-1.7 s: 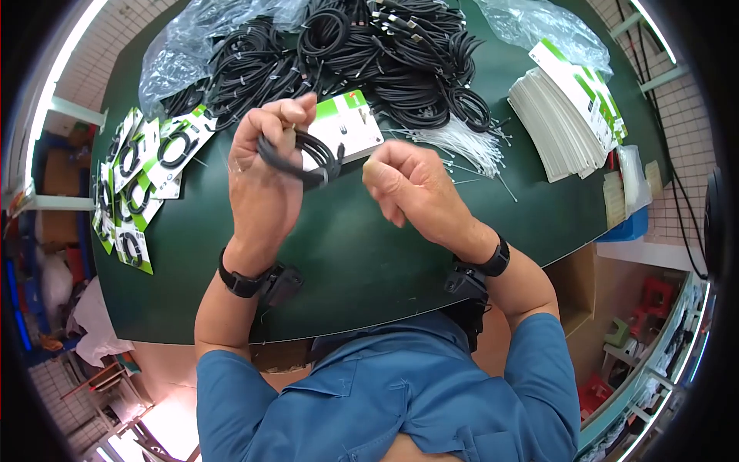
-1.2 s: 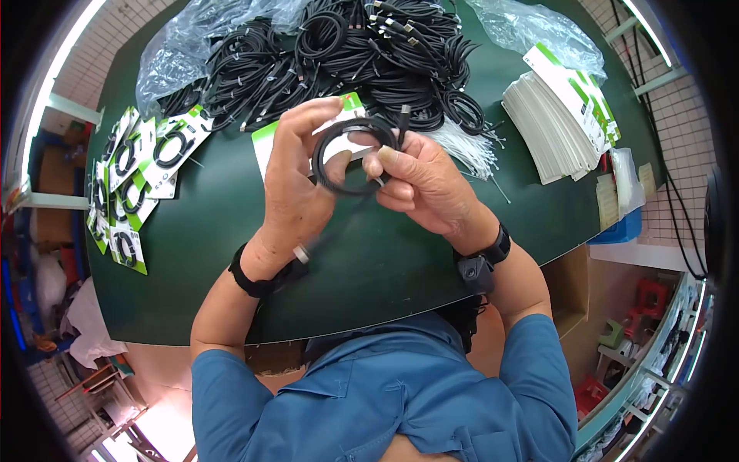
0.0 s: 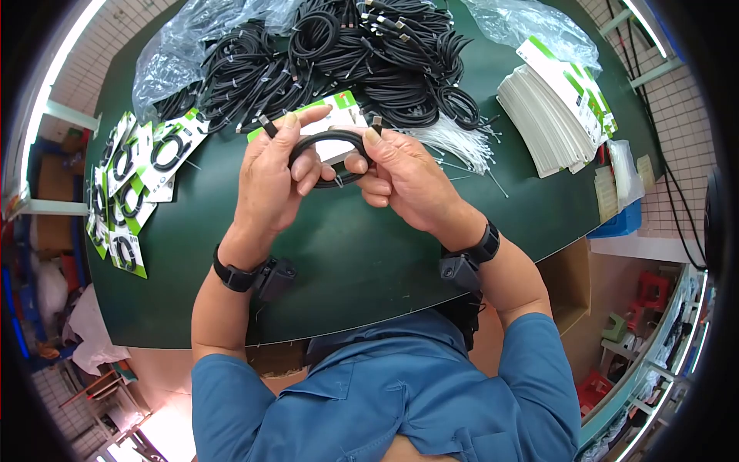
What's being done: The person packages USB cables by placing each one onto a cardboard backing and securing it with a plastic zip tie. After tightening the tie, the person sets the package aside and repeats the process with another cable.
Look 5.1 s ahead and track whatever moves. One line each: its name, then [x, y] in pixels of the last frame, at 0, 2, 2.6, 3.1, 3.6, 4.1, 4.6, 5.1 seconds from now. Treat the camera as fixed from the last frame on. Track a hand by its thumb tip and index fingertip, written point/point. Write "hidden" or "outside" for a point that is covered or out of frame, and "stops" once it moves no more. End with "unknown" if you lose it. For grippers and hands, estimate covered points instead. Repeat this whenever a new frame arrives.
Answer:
coiled black USB cable: [330, 158] hidden [459, 87] [484, 153] [510, 274] [479, 345] [490, 363] [475, 391]
left hand: [291, 114]/[327, 112] [477, 156]/[470, 80] [480, 148]/[481, 83] unknown
right hand: [372, 127]/[342, 139] [404, 77]/[381, 96] [414, 76]/[412, 67] unknown

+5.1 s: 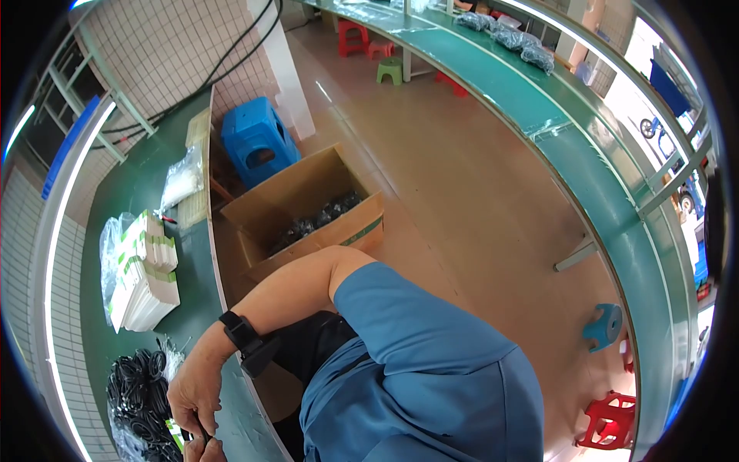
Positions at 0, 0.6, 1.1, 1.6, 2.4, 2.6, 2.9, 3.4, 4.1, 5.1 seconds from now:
coiled black USB cable: [203, 432] [191, 417] hidden hidden [146, 406] [147, 415] [142, 417] [167, 435] [174, 438] [174, 443]
green and white backing card: hidden hidden hidden hidden [169, 436] [157, 446] [175, 441] [175, 450] [183, 445] [182, 450]
right hand: [217, 434]/[211, 433] [204, 426]/[197, 424] unknown

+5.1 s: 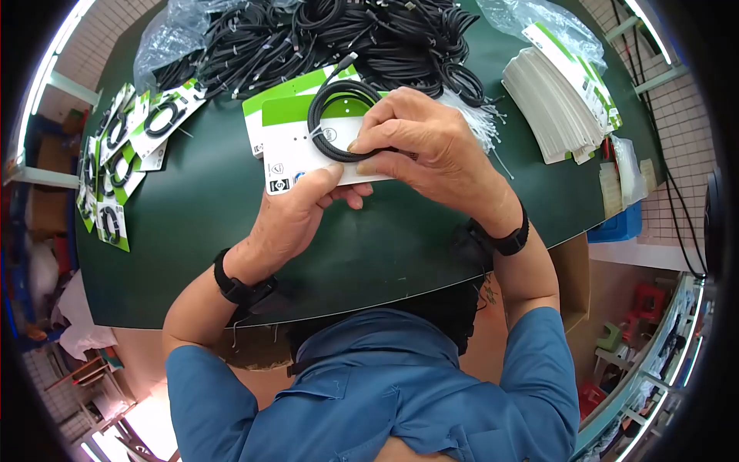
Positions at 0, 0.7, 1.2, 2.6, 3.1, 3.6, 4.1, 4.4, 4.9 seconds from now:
coiled black USB cable: [348, 120] [322, 140] [327, 147] [269, 104] [278, 111] [283, 116] [300, 132] [305, 138] [335, 199]
green and white backing card: [333, 143] [328, 181] [333, 181] [294, 114] [306, 121] [304, 120] [313, 132] [317, 137] [339, 176]
left hand: [334, 166]/[357, 149] [317, 131]/[332, 134] [321, 133]/[341, 147] [267, 107]/[266, 98] [279, 115]/[280, 104] [278, 118]/[271, 104] [293, 135]/[280, 117] [303, 140]/[289, 116] [325, 182]/[330, 151]
right hand: [368, 165]/[360, 145] [348, 187]/[336, 160] [353, 190]/[340, 165] [418, 130]/[429, 130] [425, 119]/[430, 117] [438, 86]/[440, 88] [443, 76]/[443, 75] [441, 81]/[432, 75] [438, 88]/[425, 71]

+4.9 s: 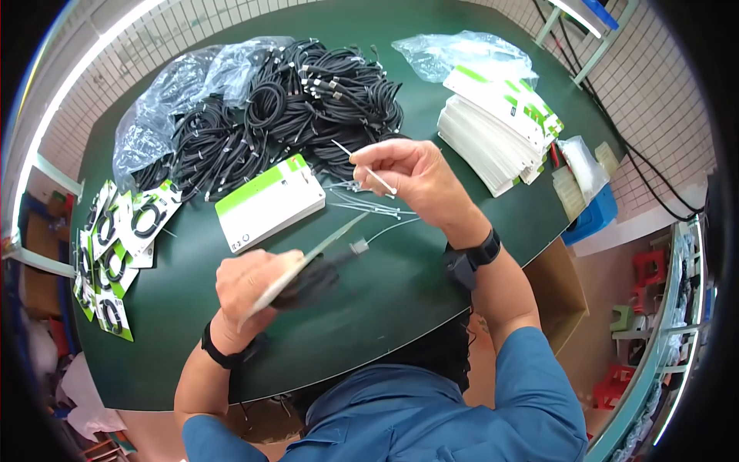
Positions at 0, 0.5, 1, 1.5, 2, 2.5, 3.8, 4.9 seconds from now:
coiled black USB cable: [303, 284] [408, 341] [410, 355] [414, 354] [414, 354] [258, 213] [263, 216] [271, 216]
green and white backing card: [303, 266] [343, 313] [344, 327] [345, 328] [344, 330] [271, 211] [269, 211] [274, 216]
white plastic zip tie: [365, 169] [383, 214] [362, 274] [354, 280] [337, 282] [277, 267] [280, 272] [283, 261]
left hand: [293, 271]/[290, 248] [314, 313]/[332, 290] [326, 322]/[342, 304] [324, 326]/[344, 307] [323, 323]/[339, 302] [260, 222]/[253, 208] [273, 228]/[256, 210] [266, 224]/[250, 202]
right hand: [365, 175]/[354, 162] [363, 224]/[355, 217] [346, 293]/[334, 277] [337, 292]/[324, 283] [342, 300]/[322, 289] [316, 262]/[311, 262] [297, 302]/[283, 294] [298, 260]/[298, 257]

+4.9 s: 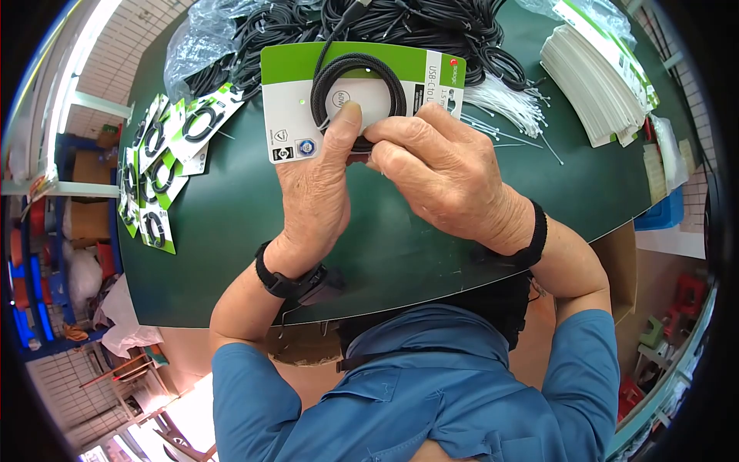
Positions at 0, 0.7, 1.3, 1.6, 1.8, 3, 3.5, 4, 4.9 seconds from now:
coiled black USB cable: [358, 102] [363, 94] [363, 92] [362, 92] [361, 92] [382, 111] [385, 113] [384, 116] [390, 118]
green and white backing card: [363, 102] [368, 90] [371, 90] [371, 90] [369, 90] [383, 106] [377, 102] [370, 106] [377, 110]
white plastic zip tie: [367, 158] [368, 163] [372, 166] [371, 174] [371, 176] [399, 123] [393, 178] [401, 184] [393, 181]
left hand: [352, 108]/[332, 84] [351, 98]/[329, 76] [356, 106]/[340, 80] [352, 107]/[337, 80] [353, 106]/[339, 80] [378, 121]/[376, 106] [375, 123]/[371, 100] [378, 129]/[376, 111] [387, 136]/[385, 118]
right hand: [386, 161]/[390, 155] [382, 191]/[384, 180] [376, 217]/[378, 207] [373, 230]/[379, 221] [377, 231]/[380, 223] [406, 116]/[393, 105] [410, 156]/[390, 157] [421, 164]/[403, 163] [411, 158]/[396, 158]

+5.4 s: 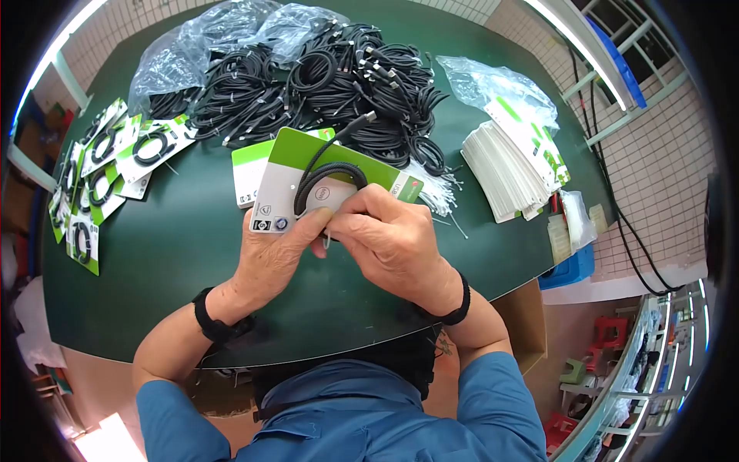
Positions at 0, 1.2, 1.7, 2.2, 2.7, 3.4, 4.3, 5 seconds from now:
coiled black USB cable: [331, 193] [354, 214] [350, 235] [326, 241] [310, 188] [312, 219] [325, 222] [333, 218]
green and white backing card: [335, 187] [364, 212] [358, 229] [350, 238] [327, 180] [332, 214] stops
white plastic zip tie: [327, 240] [329, 252] [343, 252] [379, 222] [351, 229] [318, 239] [328, 237] [329, 232]
left hand: [324, 211]/[324, 193] [346, 225]/[339, 181] [346, 237]/[345, 201] [330, 245]/[336, 226] [315, 204]/[308, 167] [301, 209]/[303, 154] [307, 223]/[324, 193] [308, 215]/[322, 206]
right hand: [347, 232]/[335, 225] [395, 217]/[370, 205] [359, 201]/[344, 198] [380, 211]/[382, 217] [383, 192]/[369, 167] [360, 211]/[355, 193] [345, 216]/[352, 204] [351, 216]/[359, 202]

